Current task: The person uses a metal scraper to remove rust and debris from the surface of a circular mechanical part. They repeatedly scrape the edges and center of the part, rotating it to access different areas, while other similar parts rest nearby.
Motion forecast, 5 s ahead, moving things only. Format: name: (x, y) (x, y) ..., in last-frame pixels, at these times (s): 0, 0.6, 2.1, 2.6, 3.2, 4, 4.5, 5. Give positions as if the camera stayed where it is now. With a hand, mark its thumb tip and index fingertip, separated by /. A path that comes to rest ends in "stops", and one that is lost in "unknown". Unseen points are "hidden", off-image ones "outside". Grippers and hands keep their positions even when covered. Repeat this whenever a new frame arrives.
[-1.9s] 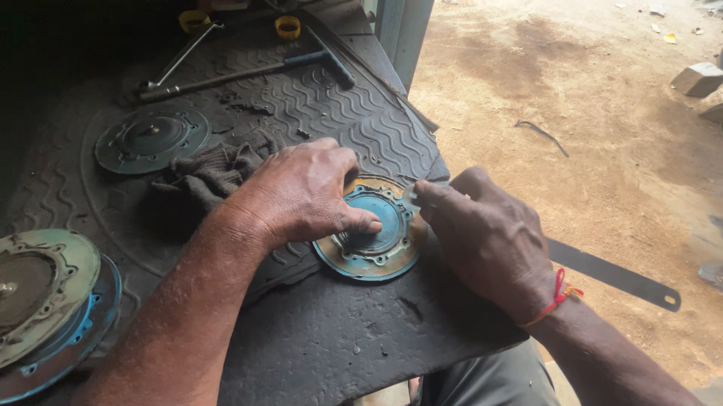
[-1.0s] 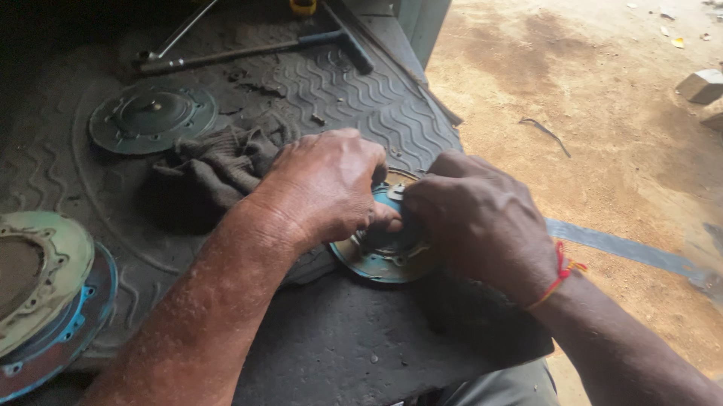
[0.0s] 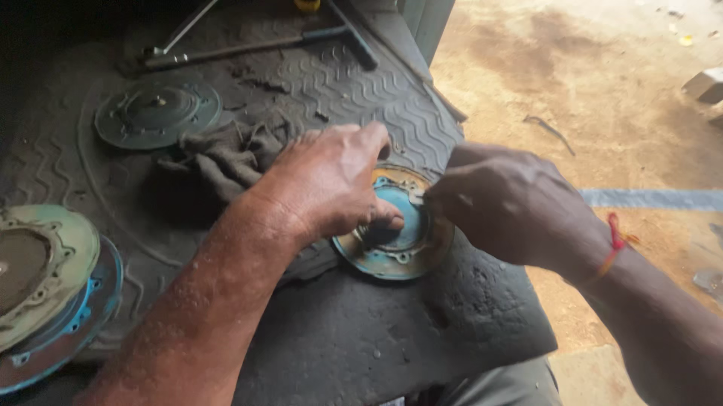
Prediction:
long flat metal scraper blade: (601, 198) (595, 184) (564, 170) (590, 198) (606, 218) (601, 205) (584, 190) (583, 194)
left hand: (390, 225)/(365, 159) (397, 229)/(370, 152) (399, 229)/(373, 155) (400, 227)/(373, 173) (395, 226)/(372, 185) stops
right hand: (419, 201)/(415, 200) (420, 199)/(418, 202) (405, 193)/(403, 202) (434, 203)/(428, 205) (434, 202)/(428, 204) (435, 195)/(427, 199) (426, 183)/(424, 189) (431, 194)/(427, 196)

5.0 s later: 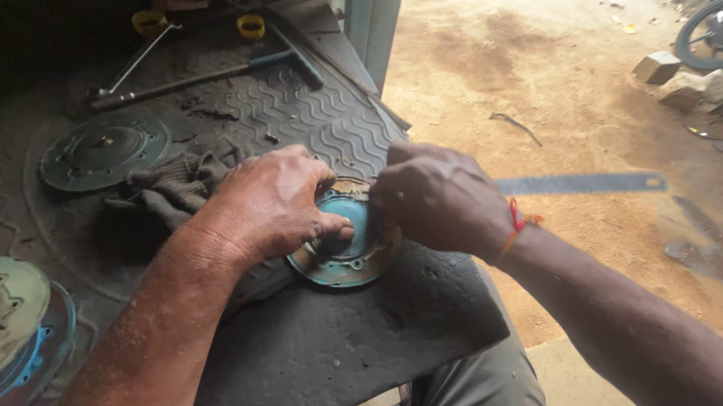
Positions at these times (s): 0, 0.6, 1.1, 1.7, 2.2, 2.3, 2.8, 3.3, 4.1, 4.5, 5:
long flat metal scraper blade: (531, 185) (528, 176) (535, 189) (519, 178) (523, 175) (534, 183) (508, 178) (508, 176) (551, 205) (543, 188) (557, 203)
right hand: (390, 199)/(388, 201) (389, 201)/(384, 204) (393, 200)/(384, 199) (373, 191)/(373, 194) (376, 191)/(375, 196) (376, 194)/(370, 199) (373, 199)/(363, 200) (360, 199)/(360, 199) (406, 192)/(402, 205) (400, 198)/(400, 205) (397, 191)/(393, 199)

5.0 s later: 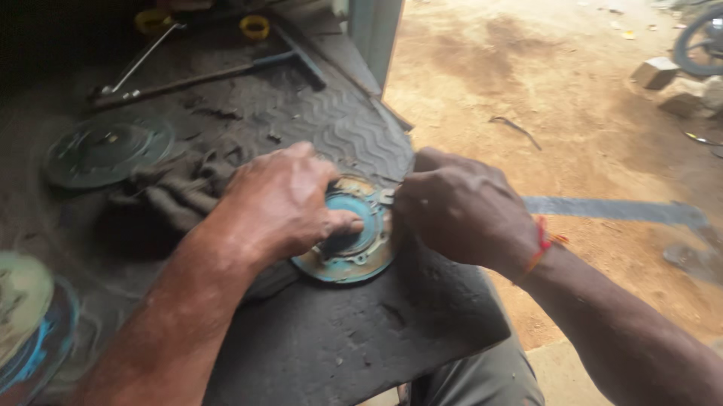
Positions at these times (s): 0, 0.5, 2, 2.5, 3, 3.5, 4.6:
long flat metal scraper blade: (559, 206) (545, 193) (548, 195) (549, 216) (582, 243) (588, 261) (575, 238)
left hand: (360, 223)/(329, 188) (359, 226)/(325, 194) (364, 221)/(328, 191) (354, 227)/(321, 199) (355, 225)/(343, 196) (351, 220)/(333, 211) (350, 233)/(317, 201)
right hand: (398, 192)/(394, 201) (400, 196)/(403, 205) (401, 206)/(400, 209) (370, 204)/(376, 209) (437, 228)/(418, 213) (428, 221)/(410, 204) (410, 209)/(384, 198)

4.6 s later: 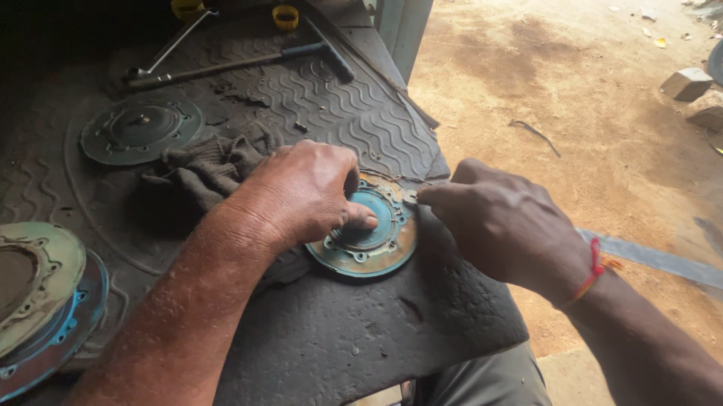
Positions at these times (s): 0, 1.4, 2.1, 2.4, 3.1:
long flat metal scraper blade: (602, 242) (589, 220) (569, 208) stops
right hand: (433, 204)/(407, 193) (429, 192)/(409, 186) (418, 190)/(401, 184) (410, 191)/(399, 181) (403, 192)/(392, 185)

